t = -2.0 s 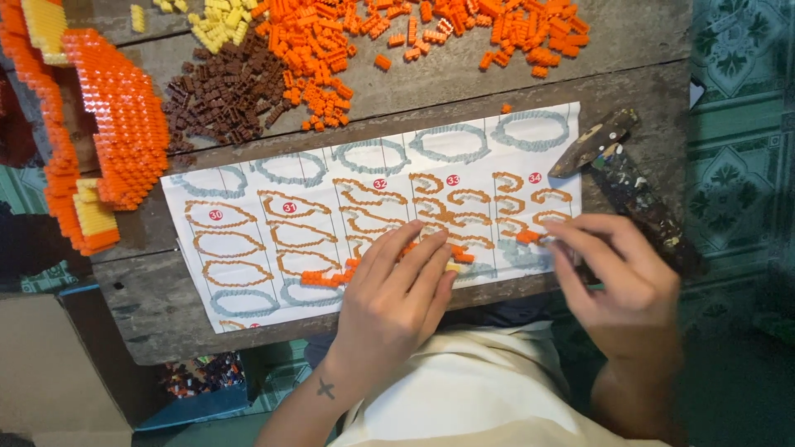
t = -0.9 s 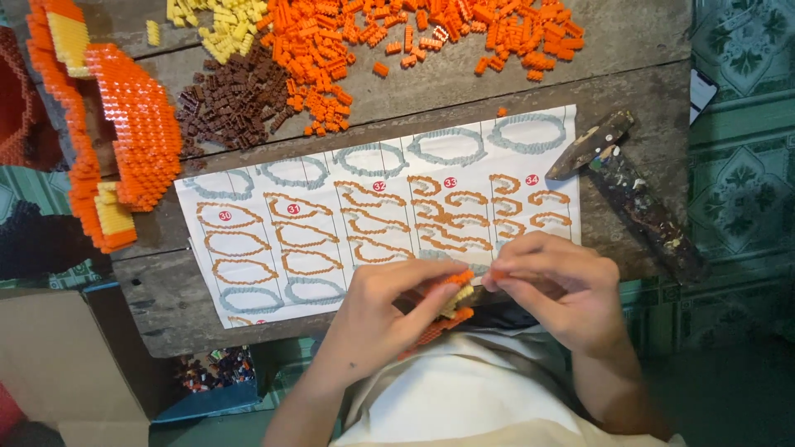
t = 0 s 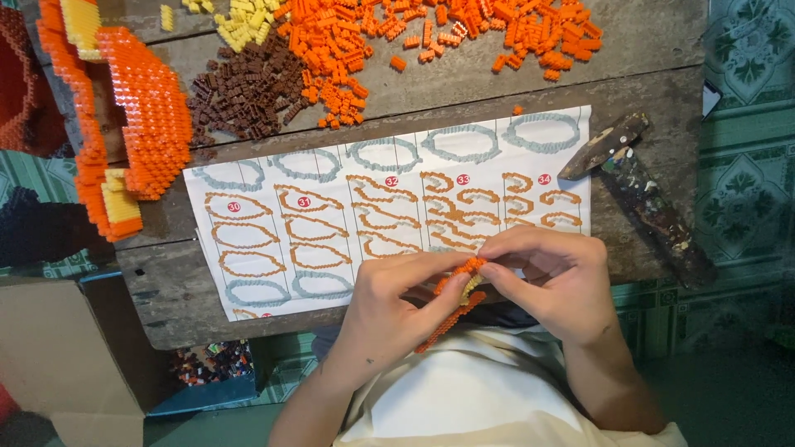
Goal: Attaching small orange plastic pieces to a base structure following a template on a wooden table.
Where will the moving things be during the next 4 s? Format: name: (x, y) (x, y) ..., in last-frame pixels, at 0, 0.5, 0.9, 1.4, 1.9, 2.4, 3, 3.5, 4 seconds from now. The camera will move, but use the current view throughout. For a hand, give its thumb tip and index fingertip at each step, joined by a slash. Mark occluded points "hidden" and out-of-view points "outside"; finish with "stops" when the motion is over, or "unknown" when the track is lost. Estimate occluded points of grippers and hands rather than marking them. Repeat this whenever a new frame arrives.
orange and yellow flat brick assembly: (455, 304) (459, 265) (435, 215) (432, 220) (432, 221) (419, 237) (395, 245) stops
paint-spattered hammer: (635, 186) (635, 186) (635, 186) (635, 186) (635, 186) (635, 186) (619, 192) (567, 238) (515, 246)
small orange brick: (477, 263) (480, 242) (477, 220) hidden hidden hidden hidden hidden hidden
left hand: (462, 288)/(470, 259) (462, 258)/(478, 234) (455, 233)/(467, 199) (453, 247)/(455, 225) (452, 232)/(459, 228) (399, 247)/(409, 220) (389, 284)/(382, 256) (462, 286)/(439, 227) (463, 284)/(442, 228)
right hand: (491, 277)/(490, 256) (492, 262)/(491, 237) (485, 241)/(484, 222) (482, 242)/(478, 228) (476, 230)/(470, 225) (484, 232)/(468, 225) (612, 229)/(629, 166) (575, 268)/(571, 248) (544, 289)/(527, 255)

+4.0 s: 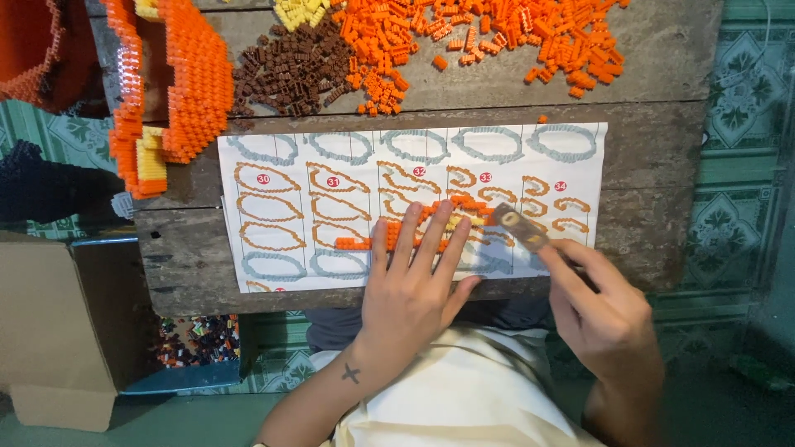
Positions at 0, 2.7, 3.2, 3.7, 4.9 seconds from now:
orange and yellow flat brick assembly: (420, 231) (463, 264) (466, 260) (465, 257) (459, 292)
paint-spattered hammer: (534, 241) (621, 220) stops
right hand: (556, 284)/(545, 250) (534, 300)/(529, 274) (534, 297)/(530, 272) (531, 299)/(528, 272) (520, 329)/(524, 290)

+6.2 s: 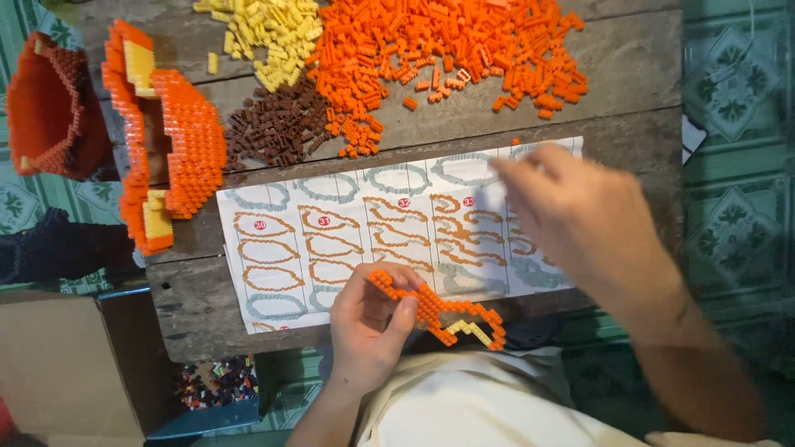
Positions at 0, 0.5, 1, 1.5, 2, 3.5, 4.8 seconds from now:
orange and yellow flat brick assembly: (440, 310) (441, 304) (446, 302) (452, 298) (452, 297) (459, 301) (457, 303)
small orange brick: (499, 103) (489, 99) (491, 178) (493, 253) (505, 253) (507, 253) (462, 278)
left hand: (412, 309)/(402, 286) (417, 291)/(407, 268) (428, 292)/(409, 269) (437, 291)/(431, 274) (437, 290)/(434, 272) (441, 296)/(442, 271) (452, 297)/(444, 274)
right hand: (516, 191)/(501, 163) (507, 120)/(484, 102) (506, 184)/(497, 172) (506, 270)/(495, 254) (508, 262)/(509, 242) (516, 268)/(513, 248) (476, 293)/(474, 272)

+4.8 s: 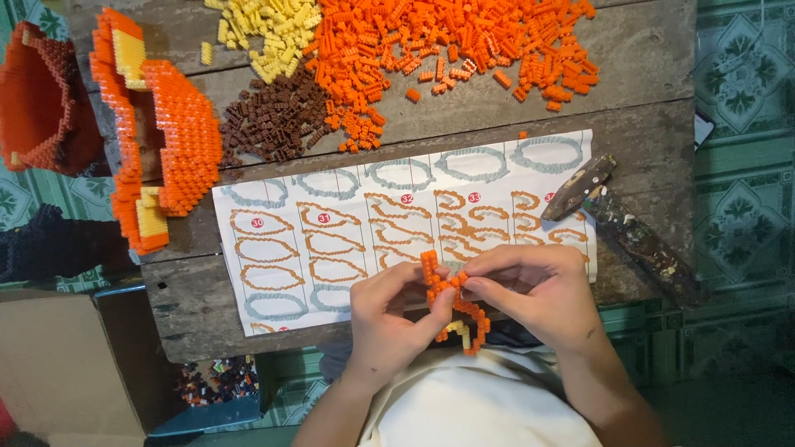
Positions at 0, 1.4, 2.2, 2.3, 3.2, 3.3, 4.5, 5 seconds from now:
small orange brick: (460, 278) (435, 286) hidden hidden hidden hidden hidden hidden
small orange brick: (412, 94) hidden (471, 277) (466, 278) (460, 278) (460, 277) hidden hidden
left hand: (449, 299)/(441, 275) (432, 301)/(426, 284) (449, 302)/(448, 277) (448, 302)/(448, 278) (450, 302)/(449, 278) (449, 302)/(449, 276) (446, 297)/(412, 245) (446, 279)/(443, 260)
right hand: (474, 294)/(472, 272) (415, 133)/(407, 119) (483, 294)/(480, 275) (481, 294)/(477, 275) (475, 295)/(476, 275) (473, 295)/(474, 275) (474, 305)/(479, 284) (484, 301)/(481, 280)

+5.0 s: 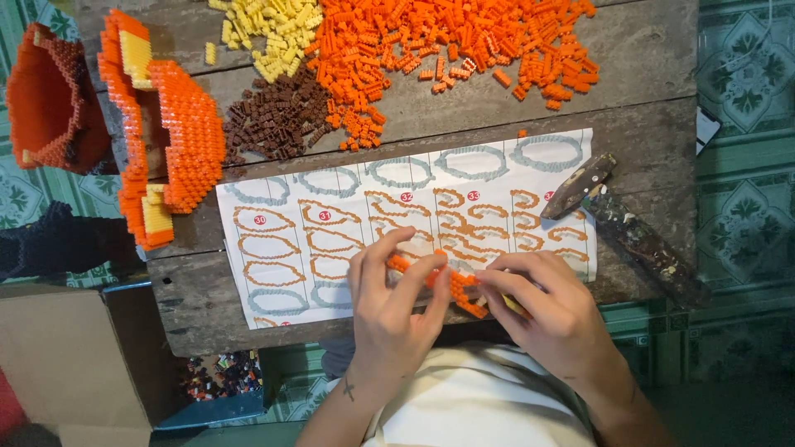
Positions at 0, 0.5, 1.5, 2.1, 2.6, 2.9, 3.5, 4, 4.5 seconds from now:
orange and yellow flat brick assembly: (460, 287) (464, 274) (447, 273) (439, 276) (439, 281) (452, 283) (476, 280) (470, 279) (496, 274)
left hand: (446, 276)/(443, 258) (448, 271)/(449, 241) (348, 137)/(362, 114) (425, 67)/(428, 71) (423, 77)/(426, 70) (429, 81)/(431, 72) (429, 137)/(425, 131) (419, 270)/(423, 250) (421, 296)/(426, 277)
right hand: (485, 298)/(482, 278) (491, 283)/(484, 268) (448, 291)/(446, 268) (448, 297)/(440, 271) (450, 306)/(442, 277) (458, 308)/(445, 279) (460, 297)/(458, 281) (448, 280)/(446, 261) (450, 300)/(445, 297)

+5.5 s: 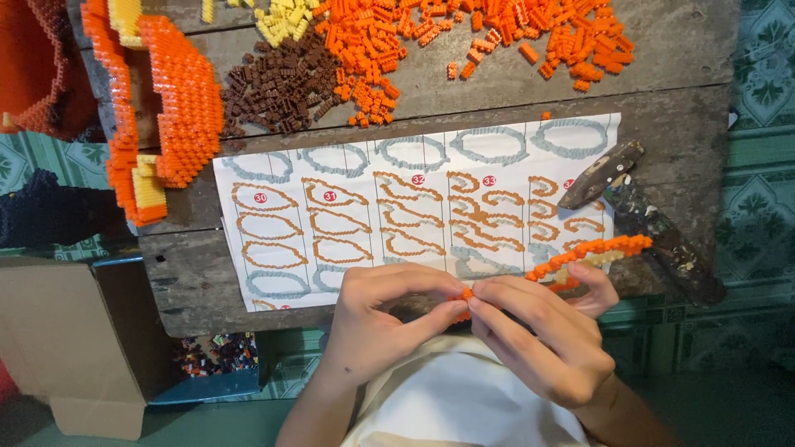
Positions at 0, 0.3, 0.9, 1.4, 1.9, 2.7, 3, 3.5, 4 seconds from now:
orange and yellow flat brick assembly: (537, 273) (503, 277) (466, 267) (450, 262) (449, 281) (452, 289) stops
tiny orange brick: (545, 115) (545, 115) (545, 115) (545, 115) (548, 118) hidden hidden (461, 229) (460, 227)
left hand: (459, 313)/(459, 292) (450, 296)/(453, 275) (436, 254)/(439, 230) (444, 260)/(427, 218) (442, 284)/(444, 232) (446, 290)/(456, 239) stops
right hand: (469, 312)/(470, 309) (482, 303)/(474, 299) (494, 299)/(484, 264) (557, 175)/(551, 147) (567, 138)/(559, 116) (508, 256)/(503, 238) (501, 251)/(499, 236) (476, 243)/(475, 236) (471, 244)/(472, 235)

